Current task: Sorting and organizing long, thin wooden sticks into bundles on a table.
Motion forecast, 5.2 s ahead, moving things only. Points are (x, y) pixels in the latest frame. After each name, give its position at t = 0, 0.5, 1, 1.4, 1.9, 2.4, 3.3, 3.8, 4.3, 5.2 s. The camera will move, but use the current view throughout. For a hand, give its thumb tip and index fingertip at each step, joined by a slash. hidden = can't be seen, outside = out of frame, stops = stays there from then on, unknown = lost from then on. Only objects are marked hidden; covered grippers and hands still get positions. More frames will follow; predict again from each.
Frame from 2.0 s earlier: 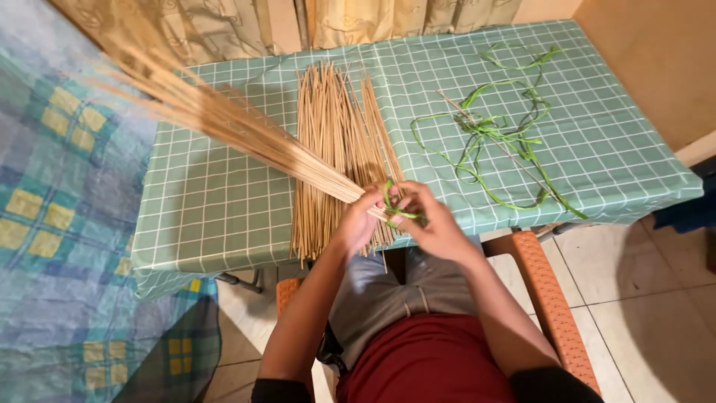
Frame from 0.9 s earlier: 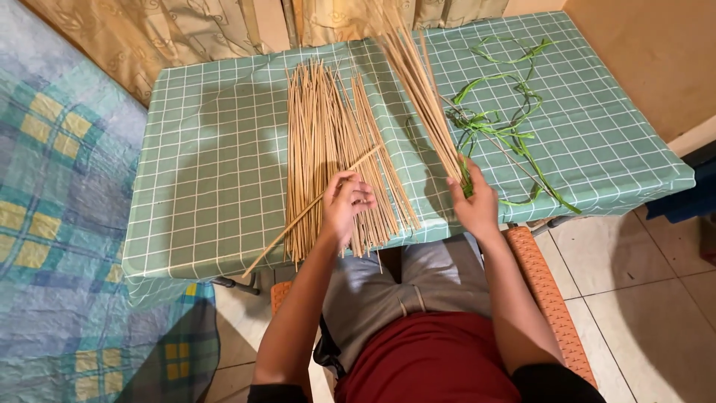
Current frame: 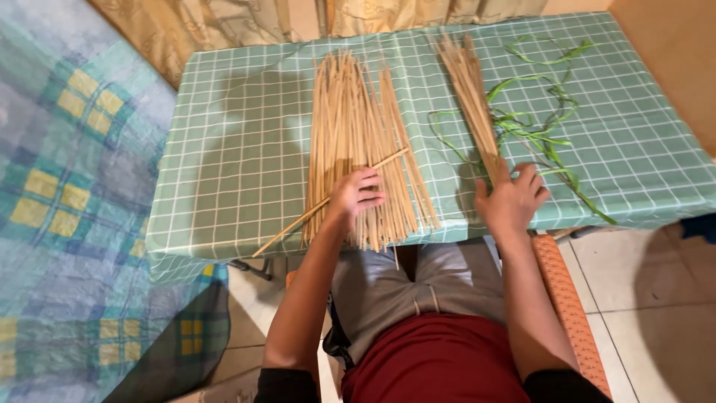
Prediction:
small untied bunch of wooden sticks: (332, 199) (369, 171) (387, 121) (385, 131) (386, 118) (384, 133) (383, 116) (403, 109) (423, 120) (404, 116)
thin wooden stick: hidden hidden hidden hidden (410, 153) (428, 139) (397, 145) (398, 132) (423, 120) (455, 120)
left hand: (365, 169)/(373, 171) (365, 166)/(364, 191) (386, 170)/(400, 167) (396, 175)/(401, 161) (384, 171)/(397, 167) (393, 174)/(404, 171) (394, 173)/(402, 172) (400, 179)/(407, 179) (406, 187)/(410, 189) (394, 176)/(400, 185)
right hand: (480, 187)/(501, 161) (395, 160)/(392, 158) (389, 197)/(390, 182) (419, 187)/(430, 191) (426, 200)/(432, 203) (433, 184)/(432, 182) (416, 178)/(408, 173) (405, 182)/(406, 171) (406, 185)/(404, 170) (425, 162)/(433, 152)

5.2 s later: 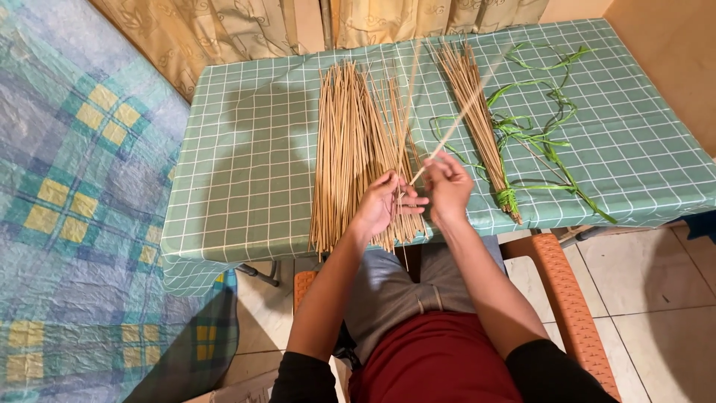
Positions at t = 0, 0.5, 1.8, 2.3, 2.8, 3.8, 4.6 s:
small untied bunch of wooden sticks: (407, 118) (412, 118) (357, 141) (363, 130) (375, 117) (390, 107) (377, 128)
thin wooden stick: (456, 121) (431, 125) hidden hidden hidden hidden hidden
left hand: (398, 175)/(405, 184) (399, 178)/(410, 172) (362, 165)/(379, 169) (367, 163)/(389, 170) (379, 163)/(397, 160) (392, 167)/(406, 173) (372, 162)/(395, 176)
right hand: (428, 161)/(436, 152) (428, 174)/(433, 160) (398, 236)/(409, 223) (394, 220)/(412, 213) (416, 201)/(435, 205) (396, 196)/(398, 202) (394, 215)/(408, 207)

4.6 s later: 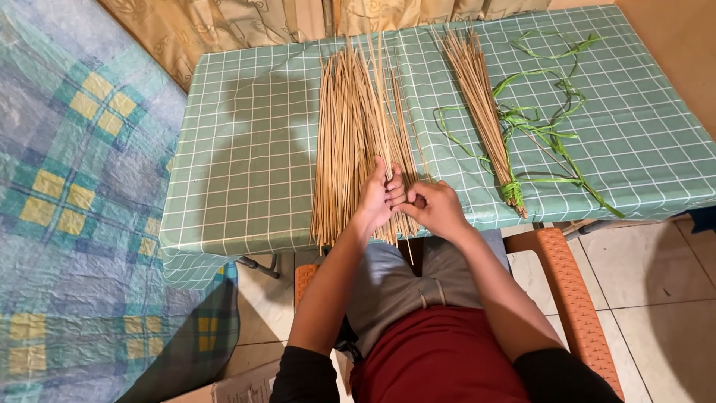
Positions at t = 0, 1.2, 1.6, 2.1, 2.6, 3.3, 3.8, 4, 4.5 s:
small untied bunch of wooden sticks: (380, 121) (373, 121) (379, 119) (364, 121) (361, 118) (363, 120) (369, 119) (365, 113) (365, 112)
thin wooden stick: (403, 129) (420, 115) (383, 122) hidden hidden hidden hidden hidden hidden
left hand: (376, 156)/(398, 171) (379, 158)/(398, 169) (392, 159)/(406, 172) (380, 159)/(394, 165) (366, 155)/(392, 167) (374, 156)/(395, 166) (379, 157)/(397, 168) stops
right hand: (397, 210)/(411, 202) (442, 177)/(446, 156) (399, 199)/(400, 177) (400, 227)/(405, 181) (401, 230)/(404, 185) (403, 220)/(404, 189) (398, 216)/(403, 189) (417, 189)/(422, 178) (424, 190)/(431, 166)

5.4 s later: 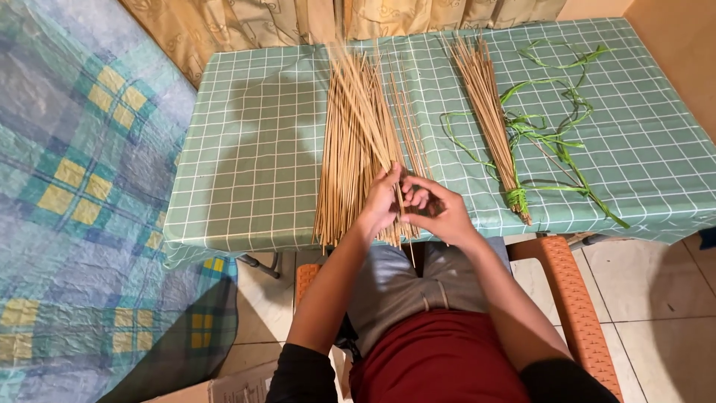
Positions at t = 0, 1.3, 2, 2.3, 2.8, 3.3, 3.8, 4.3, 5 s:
small untied bunch of wooden sticks: (368, 129) (377, 117) (391, 120) (382, 118) (376, 117) (374, 117) (377, 115) (376, 113) (366, 122)
thin wooden stick: hidden hidden hidden hidden hidden (415, 134) (421, 152) (437, 154) (376, 159)
left hand: (398, 159)/(405, 173) (379, 156)/(405, 171) (412, 168)/(412, 178) (406, 163)/(407, 172) (403, 167)/(404, 176) (372, 154)/(404, 163) (381, 158)/(403, 171) (379, 157)/(403, 171) (391, 157)/(398, 182)
right hand: (399, 221)/(407, 179) (432, 209)/(442, 214) (408, 192)/(410, 198) (406, 219)/(416, 216) (400, 227)/(414, 222) (402, 219)/(415, 213) (426, 209)/(443, 212) (441, 196)/(443, 198) (399, 228)/(403, 210)

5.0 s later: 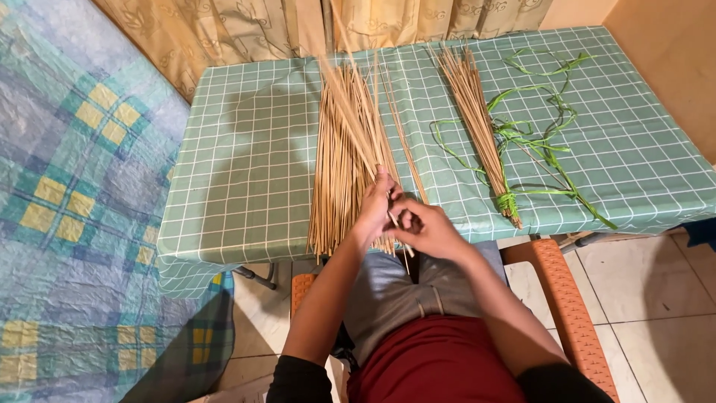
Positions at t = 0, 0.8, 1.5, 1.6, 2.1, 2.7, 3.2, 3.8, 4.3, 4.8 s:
thin wooden stick: (406, 151) (406, 151) (409, 148) (409, 148) (424, 130) (343, 140) hidden hidden hidden hidden
thin wooden stick: hidden hidden hidden hidden hidden (405, 150) (405, 150) (405, 150) (414, 161) (439, 117)
left hand: (381, 166)/(390, 190) (359, 166)/(386, 185) (362, 166)/(392, 182) (363, 167)/(393, 183) (365, 168)/(394, 184) (397, 168)/(395, 192) (365, 165)/(386, 182) (372, 165)/(390, 184) stops
right hand: (391, 236)/(394, 217) (386, 229)/(404, 222) (421, 204)/(436, 208) (424, 205)/(434, 210) (425, 194)/(429, 203) (396, 222)/(408, 228) (396, 255)/(412, 231) (389, 233)/(406, 226) (427, 201)/(433, 196) (457, 187)/(453, 185)

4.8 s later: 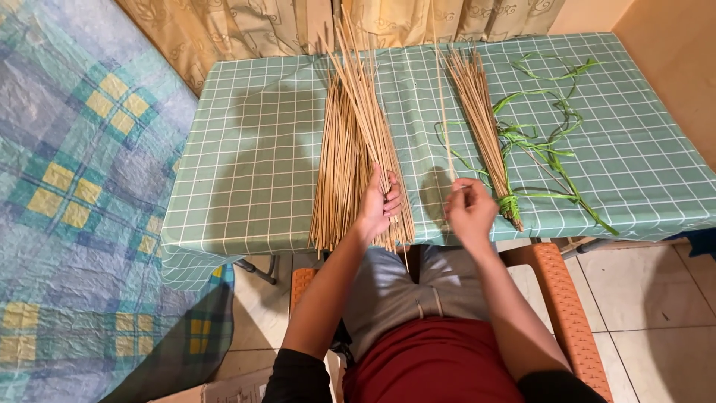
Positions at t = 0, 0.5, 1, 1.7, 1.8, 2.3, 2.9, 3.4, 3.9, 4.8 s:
thin wooden stick: (444, 118) (361, 123) hidden hidden hidden hidden hidden hidden hidden hidden
thin wooden stick: hidden hidden hidden (400, 163) (405, 163) (438, 147) (385, 122) hidden hidden hidden
left hand: (374, 164)/(393, 181) (387, 163)/(395, 185) (364, 164)/(390, 182) (369, 165)/(391, 182) (369, 164)/(392, 181) (370, 166)/(393, 182) (403, 168)/(405, 185) (390, 166)/(394, 190) (359, 166)/(391, 179) (370, 165)/(395, 180)
right hand: (460, 188)/(455, 186) (389, 225)/(392, 220) (394, 234)/(402, 224) (411, 211)/(423, 203) (418, 207)/(423, 202) (450, 196)/(448, 189) (401, 207)/(400, 196) (396, 242)/(404, 210) (393, 238)/(399, 222) (403, 215)/(406, 212)

